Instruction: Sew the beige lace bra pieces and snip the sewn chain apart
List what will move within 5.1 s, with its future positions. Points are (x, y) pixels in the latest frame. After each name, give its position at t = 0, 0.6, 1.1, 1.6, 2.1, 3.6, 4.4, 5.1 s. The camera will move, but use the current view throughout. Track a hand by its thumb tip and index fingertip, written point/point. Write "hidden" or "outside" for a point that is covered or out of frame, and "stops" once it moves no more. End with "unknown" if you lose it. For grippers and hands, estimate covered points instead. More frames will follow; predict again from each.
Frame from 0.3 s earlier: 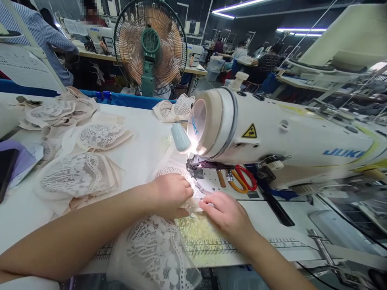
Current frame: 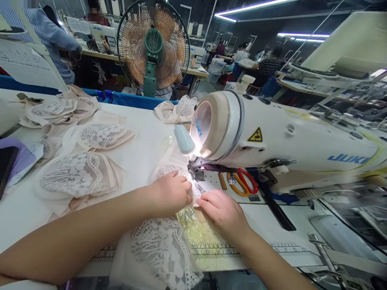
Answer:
beige lace bra piece: (164, 222) (166, 213) (163, 210) (164, 204) (164, 198) (173, 203) stops
left hand: (180, 205)/(185, 203) (182, 196)/(188, 193) (181, 191)/(187, 191) (175, 184)/(187, 179) (176, 170)/(176, 169) (174, 186)/(185, 177) (183, 186)/(187, 181) (186, 186)/(186, 181)
right hand: (202, 202)/(201, 209) (199, 188)/(195, 194) (197, 191)/(192, 191) (197, 189)/(191, 189) (197, 187)/(194, 192) (191, 216)/(191, 196) (192, 213)/(192, 195) (191, 210)/(191, 190)

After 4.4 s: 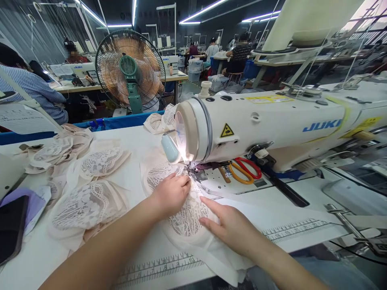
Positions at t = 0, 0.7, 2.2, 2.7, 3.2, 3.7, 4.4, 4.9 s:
beige lace bra piece: (184, 209) (185, 210) (182, 197) (179, 186) (178, 182) (178, 177) (173, 171) (169, 166)
left hand: (188, 192)/(192, 186) (191, 191)/(190, 186) (174, 216)/(176, 177) (168, 192)/(166, 165) (166, 181)/(166, 160) (196, 203)/(193, 185) (196, 216)/(189, 187) (189, 203)/(186, 179)
right hand: (203, 217)/(200, 198) (202, 214)/(198, 194) (211, 208)/(198, 199) (198, 203)/(193, 184) (189, 203)/(192, 181) (224, 218)/(216, 217) (229, 222)/(211, 219) (229, 219)/(210, 217)

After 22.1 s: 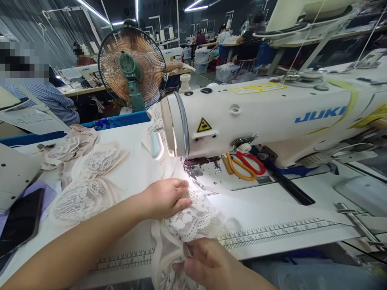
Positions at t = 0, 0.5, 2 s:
beige lace bra piece: (184, 226) (176, 216) (166, 209)
left hand: (190, 201)/(188, 197) (189, 195)/(187, 190) (178, 191)/(180, 171)
right hand: (184, 264)/(160, 240) (174, 238)/(161, 233) (163, 224)/(157, 200)

